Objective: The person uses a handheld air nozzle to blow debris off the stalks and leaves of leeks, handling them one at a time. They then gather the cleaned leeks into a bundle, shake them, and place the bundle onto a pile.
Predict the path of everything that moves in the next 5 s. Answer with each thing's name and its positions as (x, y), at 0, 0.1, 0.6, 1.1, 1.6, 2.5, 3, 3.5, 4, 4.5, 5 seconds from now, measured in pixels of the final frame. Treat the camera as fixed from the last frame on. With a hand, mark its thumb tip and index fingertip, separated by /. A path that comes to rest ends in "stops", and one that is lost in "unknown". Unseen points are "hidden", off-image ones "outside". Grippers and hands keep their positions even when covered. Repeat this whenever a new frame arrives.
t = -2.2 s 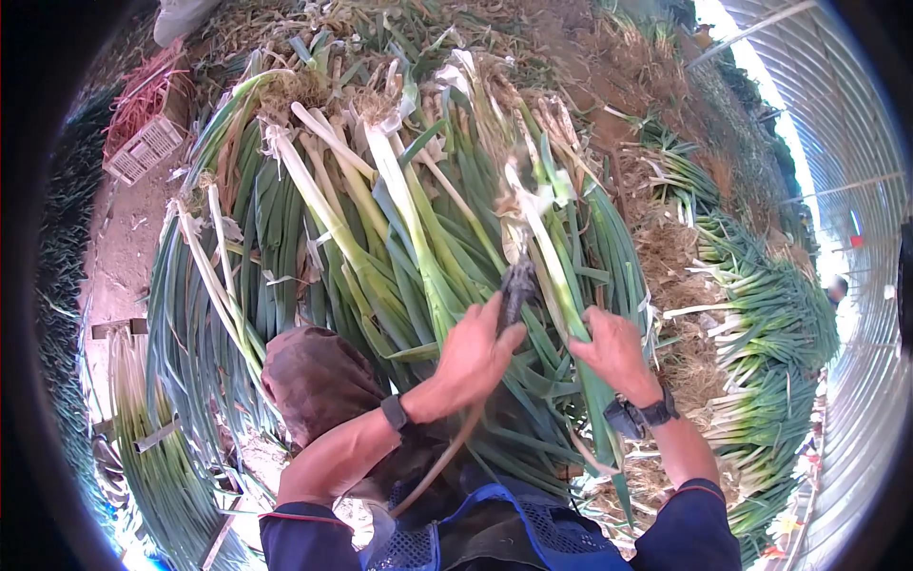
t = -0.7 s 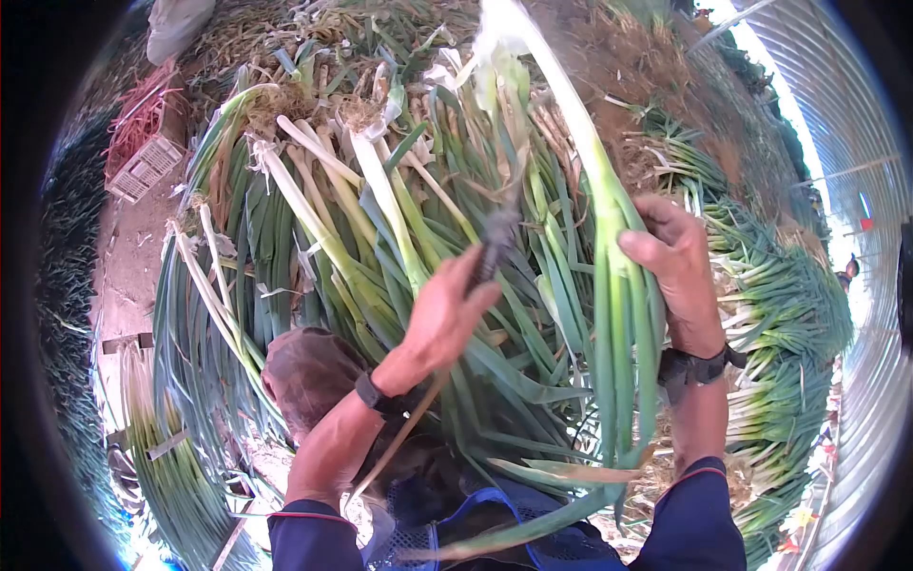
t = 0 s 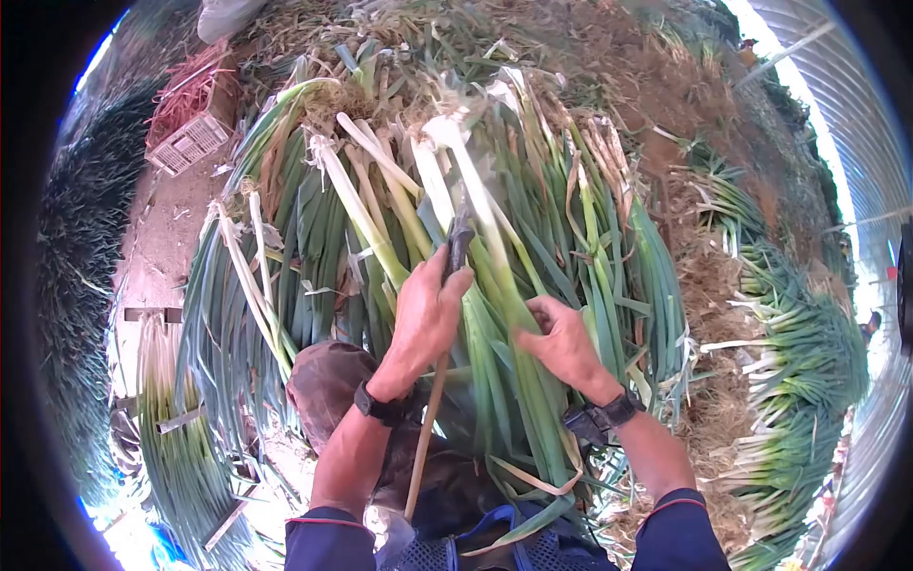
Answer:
handheld air nozzle with hose: (458, 246) (451, 232) (493, 226) (543, 246) (550, 269) (588, 322) (569, 288) (563, 261) (454, 187) (549, 236) (568, 260)
thick leek with a yellowed leaf: (511, 297) (501, 304) (493, 289) stops
slender leek: (591, 228) (591, 228) (591, 228) (594, 241) (671, 242) (605, 283) (599, 329) (599, 331) (555, 301) stops
leek with long green leaves: hidden hidden hidden hidden hidden hidden hidden hidden (668, 232) (642, 235) (631, 268)
left hand: (466, 273)/(452, 251) (460, 264)/(441, 241) (495, 272)/(470, 235) (535, 292)/(512, 254) (540, 316)/(521, 275) (569, 370)/(556, 330) (568, 319)/(554, 300) (559, 290)/(538, 272) (472, 223)/(448, 203) (536, 287)/(513, 246) (555, 310)/(535, 273)
right hand: (514, 334)/(522, 312) (506, 346)/(518, 320) (571, 261)/(574, 246) (590, 254)/(597, 246) (666, 239)/(657, 246) (591, 298)/(601, 267) (595, 379)/(611, 327) (595, 389)/(611, 338) (546, 386)/(555, 328) (642, 264)/(660, 241) (623, 328)/(622, 316)

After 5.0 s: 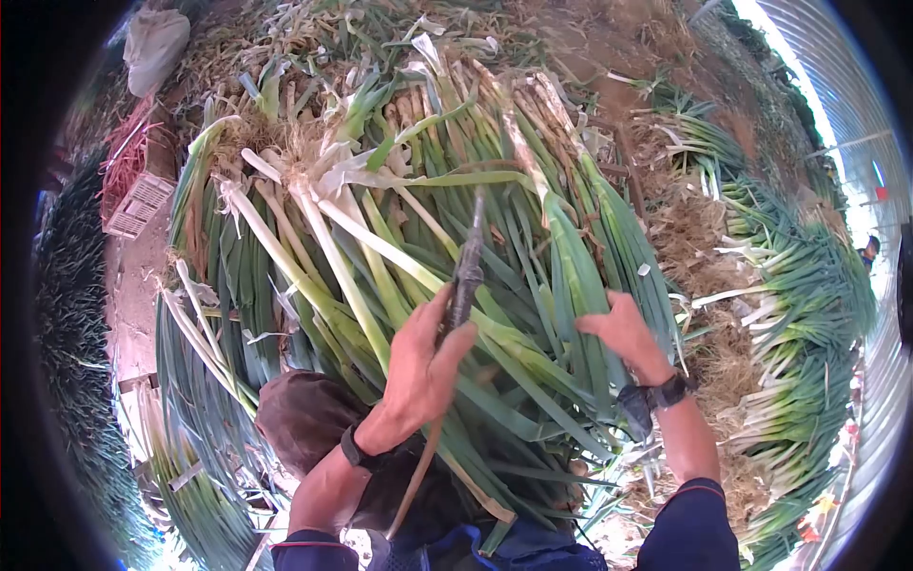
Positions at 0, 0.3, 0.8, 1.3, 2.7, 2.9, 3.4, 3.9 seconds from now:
handheld air nozzle with hose: (466, 276) (507, 314) (489, 288) (471, 245) (218, 334) (214, 319) stops
leek with long green leaves: (568, 257) (545, 281) (530, 313) (537, 318) (325, 291) stops
left hand: (469, 332)/(448, 286) (497, 365)/(486, 325) (490, 322)/(480, 295) (476, 265)/(466, 264) (266, 412)/(245, 369) (269, 409)/(250, 369) (266, 360)/(237, 325) (205, 335)/(191, 323)
right hand: (580, 320)/(580, 303) (560, 361)/(572, 347) (555, 424)/(575, 411) (571, 428)/(588, 413) (450, 260)/(465, 249) (415, 233)/(438, 227) (396, 254)/(413, 239) (258, 427)/(244, 413)

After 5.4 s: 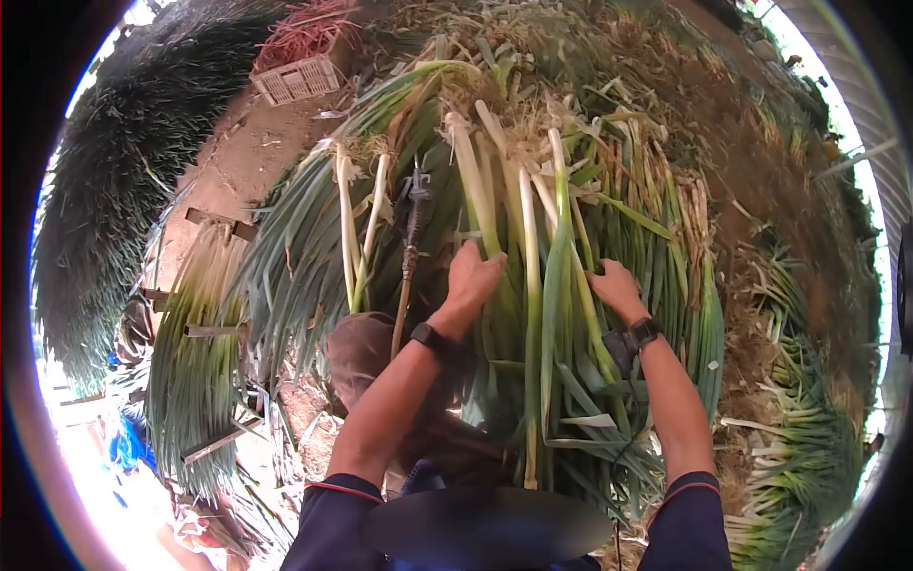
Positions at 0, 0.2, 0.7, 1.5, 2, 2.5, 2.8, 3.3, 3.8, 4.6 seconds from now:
bundle of cleaned leeks: (536, 288) (536, 288) (527, 259) (524, 241) (565, 253) (571, 267) (568, 264) (598, 277) (832, 374) (637, 541)
clump of loose dry leek leaves: hidden hidden hidden hidden (490, 76) (509, 103) (513, 107) (524, 100) (731, 109) (605, 320)
left hand: (497, 255)/(488, 246) (490, 252)/(472, 239) (492, 245)/(478, 242) (511, 240)/(496, 244) (591, 269)/(572, 251) (601, 266)/(591, 268) (594, 263)/(567, 267) (619, 273)/(612, 254) (810, 467)/(821, 324) outside
right hand: (580, 269)/(598, 268) (582, 264)/(600, 269) (572, 254)/(575, 238) (573, 228)/(561, 252) (636, 264)/(612, 270) (640, 280)/(616, 285) (626, 271)/(603, 276) (663, 290)/(648, 293) (789, 397)/(799, 358) (724, 568)/(739, 514)

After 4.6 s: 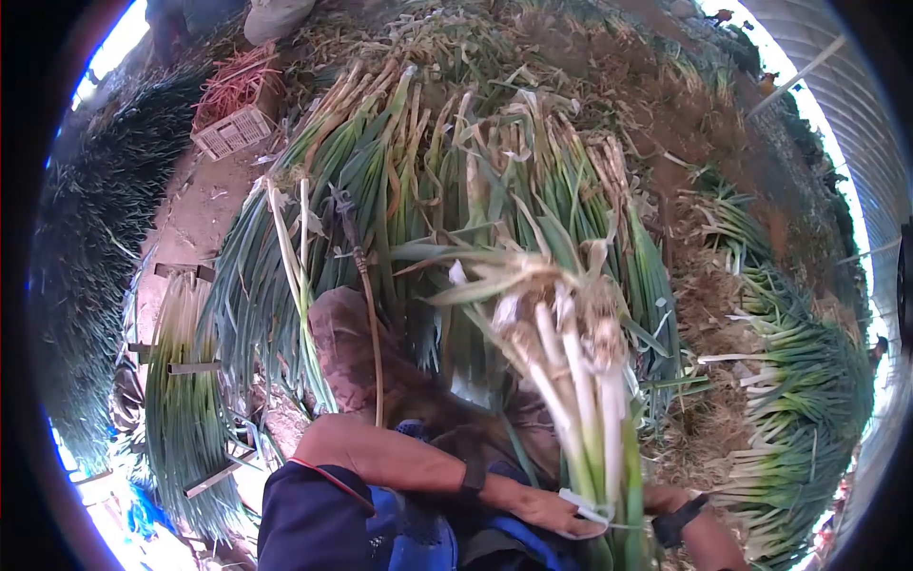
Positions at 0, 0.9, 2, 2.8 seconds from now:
bundle of cleaned leeks: (602, 478) (583, 518) (581, 516) (564, 527)
clump of loose dry leek leaves: (506, 268) (520, 298) (385, 144) hidden
left hand: (599, 535)/(599, 532) (512, 257)/(522, 248) (321, 136)/(324, 134) (421, 376)/(437, 359)
right hand: (715, 491)/(712, 429) (632, 555)/(594, 519) (621, 546)/(578, 514) (611, 549)/(573, 521)

